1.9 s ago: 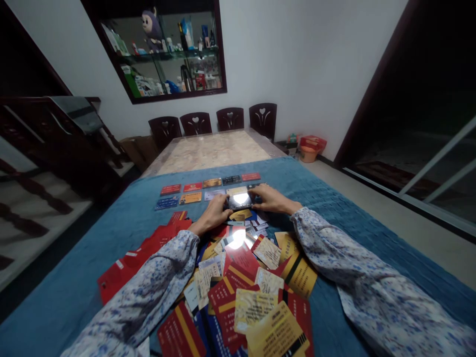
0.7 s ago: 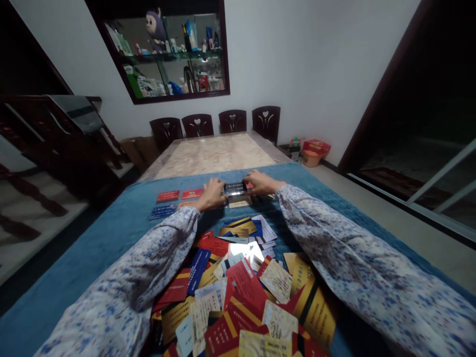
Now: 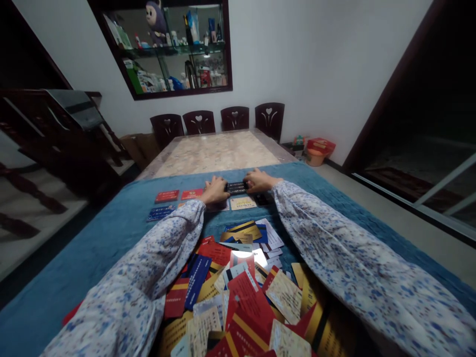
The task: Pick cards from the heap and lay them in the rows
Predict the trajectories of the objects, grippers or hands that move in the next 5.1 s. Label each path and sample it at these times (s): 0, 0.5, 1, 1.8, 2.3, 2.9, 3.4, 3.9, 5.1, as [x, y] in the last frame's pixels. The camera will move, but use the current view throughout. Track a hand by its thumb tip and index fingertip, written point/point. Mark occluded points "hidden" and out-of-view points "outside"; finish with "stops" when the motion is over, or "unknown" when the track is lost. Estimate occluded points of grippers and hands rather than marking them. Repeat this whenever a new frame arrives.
gold card with black stripe: [242, 231] [242, 231] [242, 231] [242, 231] [242, 231] [242, 231] [242, 231] [242, 231] [257, 222]
left hand: [227, 195]/[228, 190] [227, 195]/[229, 191] [228, 194]/[229, 190] [227, 195]/[228, 192] [228, 193]/[229, 187] [226, 208]/[230, 199] [234, 229]/[237, 221] [236, 230]/[235, 232] [251, 229]/[250, 222]
right hand: [248, 192]/[244, 186] [248, 191]/[244, 187] [249, 191]/[243, 187] [250, 190]/[244, 187] [248, 188]/[240, 181] [250, 201]/[246, 198] [256, 220]/[250, 216] [256, 232]/[249, 223] [267, 227]/[261, 217]

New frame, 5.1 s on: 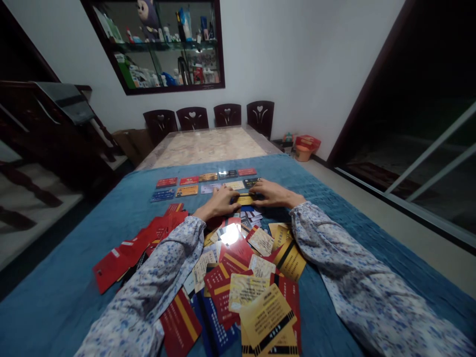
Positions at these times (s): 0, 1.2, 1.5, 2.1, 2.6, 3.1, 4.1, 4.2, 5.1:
gold card with black stripe: [245, 200] [245, 196] [245, 192] [242, 190] [244, 193] [240, 193] stops
left hand: [239, 205]/[239, 201] [234, 196]/[236, 200] [232, 195]/[236, 198] [232, 194]/[238, 191] [236, 195]/[238, 197] [228, 193]/[234, 189] [231, 204]/[235, 190] [231, 204]/[234, 191] [230, 204]/[230, 194]
right hand: [252, 204]/[248, 197] [256, 197]/[252, 198] [254, 191]/[252, 193] [251, 186]/[245, 186] [246, 191]/[243, 191] [250, 190]/[245, 188] [250, 202]/[241, 188] [250, 203]/[242, 188] [251, 202]/[247, 190]

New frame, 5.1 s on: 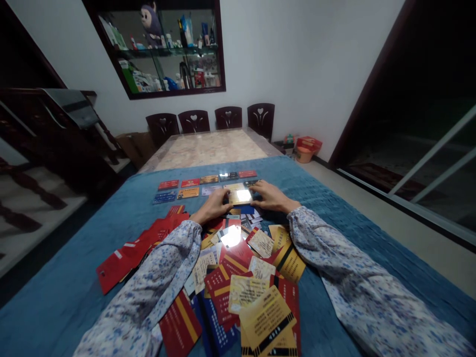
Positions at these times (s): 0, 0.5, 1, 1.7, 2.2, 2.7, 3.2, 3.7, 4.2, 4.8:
gold card with black stripe: [240, 196] [235, 195] [221, 190] [208, 181] stops
left hand: [230, 206]/[231, 196] [225, 203]/[226, 197] [211, 199]/[212, 191] [200, 190]/[201, 183] [201, 187]/[203, 180] [202, 186]/[203, 184] [202, 186]/[204, 183] [203, 185]/[204, 183] [203, 186]/[205, 178] [215, 190]/[217, 188]
right hand: [251, 204]/[247, 192] [246, 202]/[242, 191] [231, 196]/[230, 189] [218, 187]/[217, 181] [218, 184]/[217, 179] [218, 184]/[217, 180] [218, 185]/[217, 183] [218, 184]/[216, 182] [219, 183]/[215, 176] [230, 182]/[229, 184]

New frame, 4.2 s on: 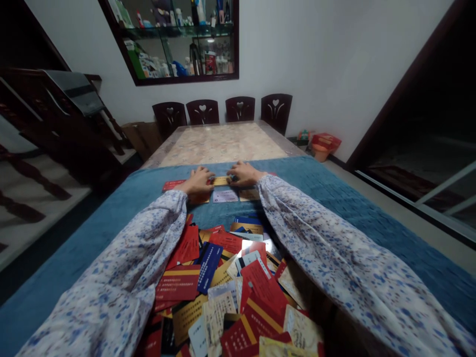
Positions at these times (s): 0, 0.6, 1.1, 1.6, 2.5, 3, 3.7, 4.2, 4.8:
blue card with white text: hidden [268, 223] [268, 223] [268, 223] [266, 220] [271, 213] [273, 210] [270, 205] [269, 201]
left hand: [213, 187]/[215, 178] [228, 195]/[231, 192] [248, 210]/[249, 207] [254, 217]/[253, 217] [250, 213]/[253, 215] [257, 213]/[260, 212] [255, 210]/[261, 210] [253, 207]/[259, 208] [252, 206]/[259, 206]
right hand: [232, 185]/[227, 176] [247, 186]/[245, 189] [269, 200]/[267, 203] [273, 216]/[270, 212] [271, 228]/[268, 217] [279, 220]/[275, 210] [282, 215]/[275, 210] [281, 208]/[276, 210] [279, 199]/[277, 199]

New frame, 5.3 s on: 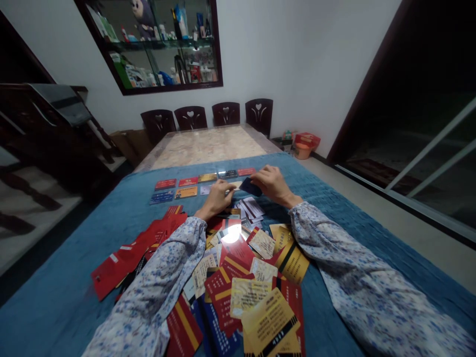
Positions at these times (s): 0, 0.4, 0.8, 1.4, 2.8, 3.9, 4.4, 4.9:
blue card with white text: [251, 186] [246, 193] [242, 193] [240, 193] [241, 192] [217, 195] [189, 200] [167, 200]
left hand: [233, 191]/[237, 190] [237, 192]/[242, 189] [233, 194]/[235, 194] [228, 198]/[235, 188] [232, 201]/[233, 189] [206, 205]/[210, 195] [177, 209]/[184, 198] [156, 209]/[163, 198]
right hand: [251, 180]/[249, 180] [245, 187]/[245, 188] [249, 188]/[245, 189] [253, 196]/[245, 186] [253, 198]/[247, 185] [228, 204]/[228, 195] [200, 207]/[201, 197] [177, 208]/[179, 196]

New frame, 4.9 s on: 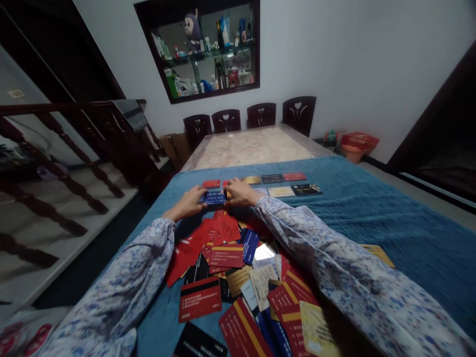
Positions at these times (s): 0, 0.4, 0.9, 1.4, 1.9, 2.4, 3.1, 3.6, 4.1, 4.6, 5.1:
left hand: [205, 205]/[209, 195] [199, 204]/[204, 195] [199, 204]/[204, 198] [200, 204]/[203, 200] [199, 203]/[203, 201] [199, 202]/[203, 194] [220, 188]/[220, 191] [257, 196]/[259, 201] [291, 212]/[294, 216] [286, 215]/[303, 214] [289, 212]/[296, 215]
right hand: [224, 206]/[225, 195] [217, 203]/[217, 193] [217, 204]/[217, 195] [220, 203]/[218, 196] [218, 201]/[217, 194] [217, 201]/[218, 192] [256, 180]/[255, 184] [295, 191]/[290, 196] [312, 206]/[297, 206] [309, 219]/[305, 211] [304, 224]/[307, 213]

